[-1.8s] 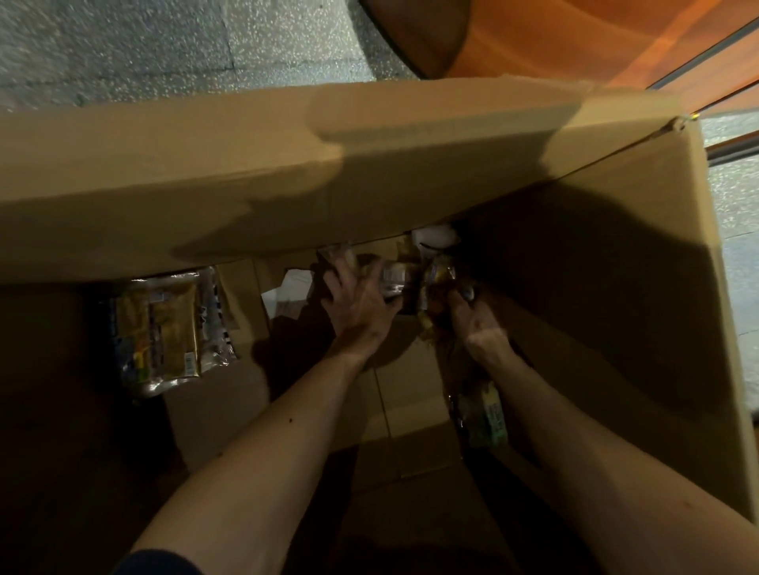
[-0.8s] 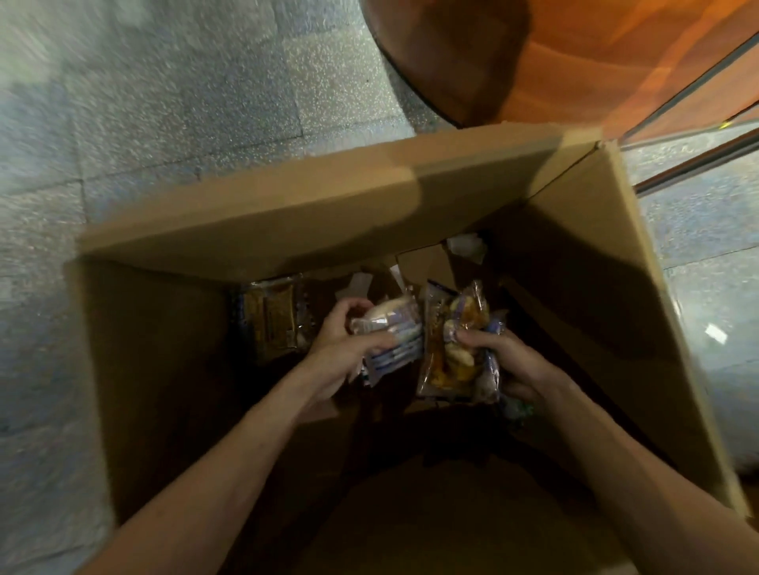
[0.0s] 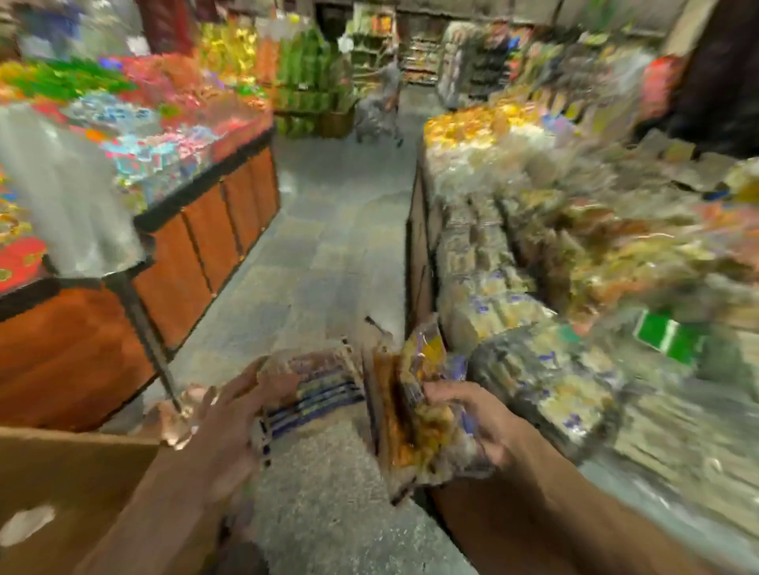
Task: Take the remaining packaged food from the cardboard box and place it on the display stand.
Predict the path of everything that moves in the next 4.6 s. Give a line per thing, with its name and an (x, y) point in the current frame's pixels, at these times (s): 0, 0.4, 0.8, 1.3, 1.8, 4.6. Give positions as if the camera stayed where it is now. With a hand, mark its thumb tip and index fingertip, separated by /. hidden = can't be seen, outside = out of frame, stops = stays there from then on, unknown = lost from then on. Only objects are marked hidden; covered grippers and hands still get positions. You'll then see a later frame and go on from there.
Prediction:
flat orange cake packet: (391, 421) outside hidden hidden hidden outside
yellow snack packet: (429, 397) outside hidden hidden hidden outside
pale bread packet with green label: (463, 451) outside hidden hidden hidden outside
round cake in clear tray packet: (314, 391) (670, 466) outside outside outside outside
small white snack packet: hidden hidden (734, 478) outside outside outside
left hand: (296, 381)/(295, 365) (709, 482)/(717, 428) outside outside outside outside
right hand: (423, 420)/(391, 407) outside unknown

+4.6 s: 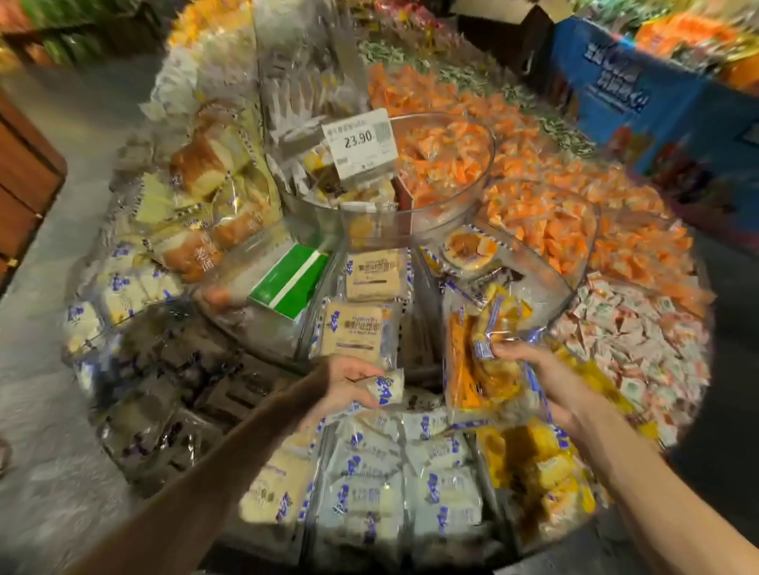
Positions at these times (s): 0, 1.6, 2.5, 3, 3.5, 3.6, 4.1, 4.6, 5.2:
flat orange cake packet: (465, 362) (453, 347) (338, 287) (296, 266) (310, 266) (300, 262) stops
yellow snack packet: (500, 344) (543, 406) (468, 300) (368, 288) (336, 291) (326, 293) (257, 328) (264, 289) (272, 293)
pale bread packet with green label: (524, 397) (569, 454) (505, 322) (368, 309) (317, 315) (306, 316) (242, 342) (255, 312) (260, 315)
left hand: (378, 403)/(387, 377) (423, 338)/(407, 296) unknown
right hand: (490, 361)/(465, 349) (534, 394)/(513, 378) (458, 291)/(447, 292) (350, 285)/(347, 285) (315, 285)/(301, 282) (299, 283)/(289, 286) (243, 299)/(223, 313) (254, 287)/(251, 292) (264, 289)/(260, 299)

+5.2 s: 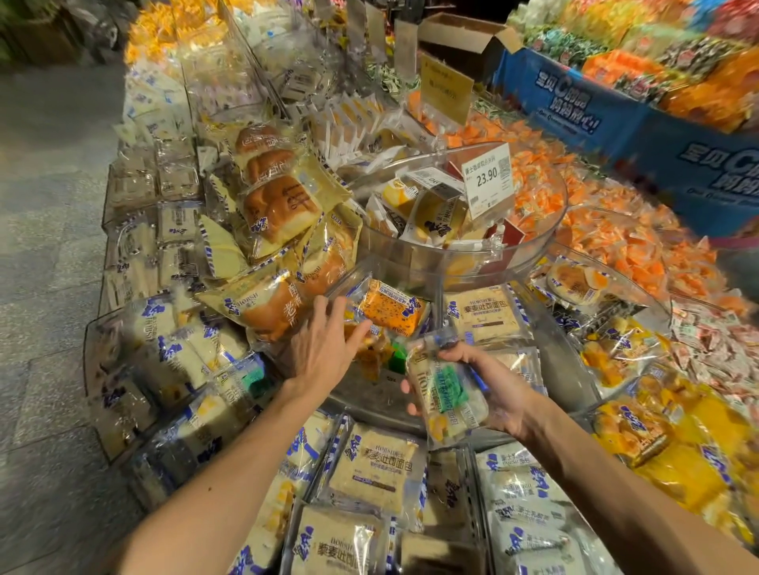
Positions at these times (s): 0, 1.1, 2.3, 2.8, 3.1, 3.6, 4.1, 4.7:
pale bread packet with green label: (445, 389) (460, 517) (263, 463) (252, 486) stops
left hand: (368, 321)/(344, 310) (419, 497)/(416, 492) (250, 451)/(241, 411) outside unknown
right hand: (431, 355)/(403, 362) (483, 517)/(484, 499) (286, 465)/(316, 447) outside unknown

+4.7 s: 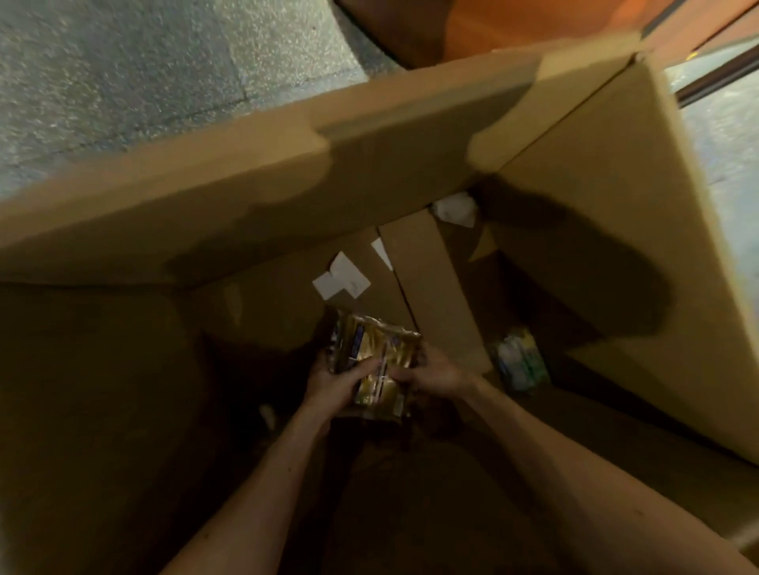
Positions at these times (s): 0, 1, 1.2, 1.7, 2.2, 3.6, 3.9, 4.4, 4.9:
gold toast packet: (374, 362) (400, 368) (474, 382) hidden hidden outside outside outside outside
pale bread packet with blue print: (519, 360) (460, 354) (604, 400) hidden hidden outside hidden hidden hidden
left hand: (376, 359)/(346, 345) (403, 362)/(383, 340) (489, 386)/(453, 330) unknown
right hand: (387, 373)/(389, 355) (469, 365)/(476, 354) (594, 410)/(612, 409) unknown

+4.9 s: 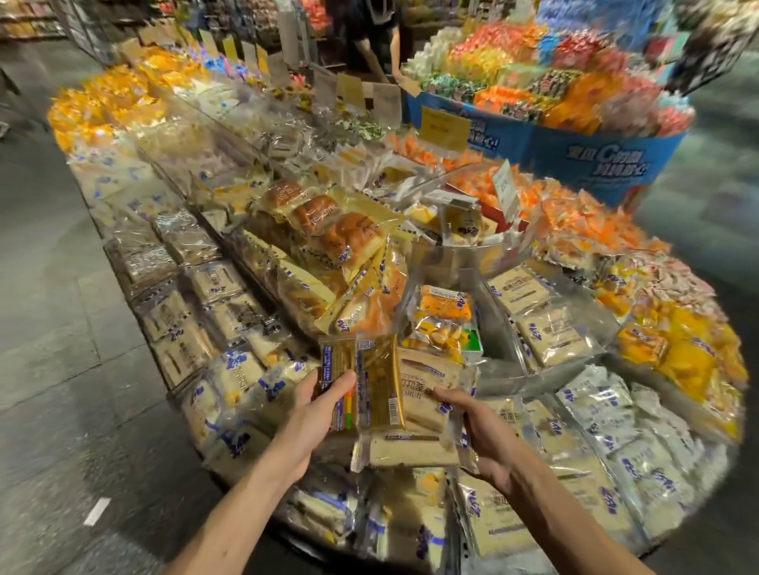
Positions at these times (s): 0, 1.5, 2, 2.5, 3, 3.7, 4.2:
gold toast packet: (359, 383) outside (68, 204) (108, 222) (70, 205) hidden hidden
beige toast packet: (427, 391) (20, 290) (135, 219) (143, 232) (122, 247) (172, 359) (309, 409)
beige toast packet: (413, 448) outside (96, 237) (104, 242) (71, 257) (78, 433) (262, 511)
left hand: (350, 361)/(340, 357) outside (74, 205)/(88, 192) (135, 230)/(155, 229) (101, 203)/(142, 213) (145, 352)/(178, 334) (286, 388)/(321, 382)
right hand: (432, 395)/(417, 396) (25, 296)/(11, 302) (122, 214)/(136, 238) (123, 225)/(131, 237) (91, 236)/(116, 251) (69, 412)/(120, 413) (253, 476)/(292, 486)

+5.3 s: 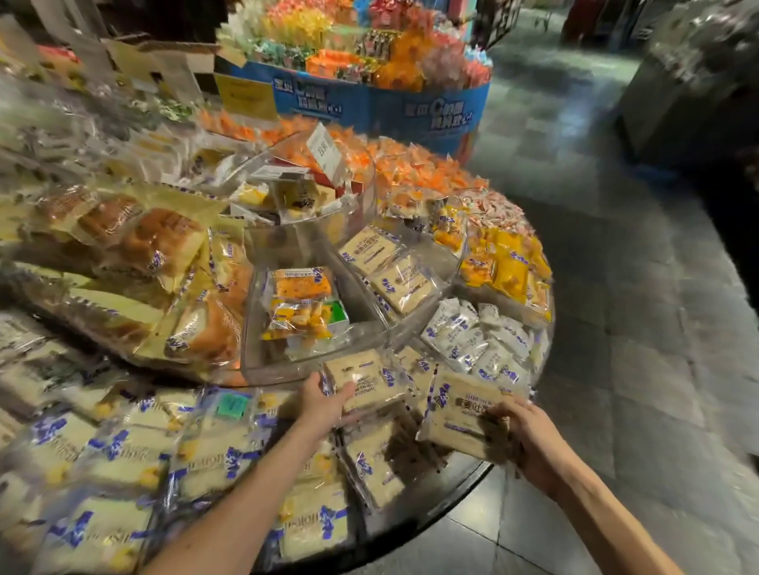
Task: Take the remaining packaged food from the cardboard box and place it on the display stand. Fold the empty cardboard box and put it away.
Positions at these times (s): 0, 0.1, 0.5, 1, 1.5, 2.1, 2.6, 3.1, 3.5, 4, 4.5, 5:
beige toast packet: (362, 379) (366, 379) (375, 373) (401, 352) (401, 352) hidden hidden hidden hidden hidden hidden hidden
beige toast packet: (468, 415) (469, 408) (445, 355) (396, 241) (383, 240) (426, 251) hidden hidden hidden hidden hidden hidden
left hand: (356, 386)/(323, 372) (359, 379)/(340, 377) (376, 352)/(345, 343) (370, 251)/(348, 255) (355, 248)/(345, 254) (219, 558)/outside unknown
right hand: (485, 412)/(484, 412) (482, 399)/(478, 400) (458, 350)/(458, 350) (391, 243)/(396, 225) (378, 250)/(380, 245) (279, 536)/(291, 504) unknown

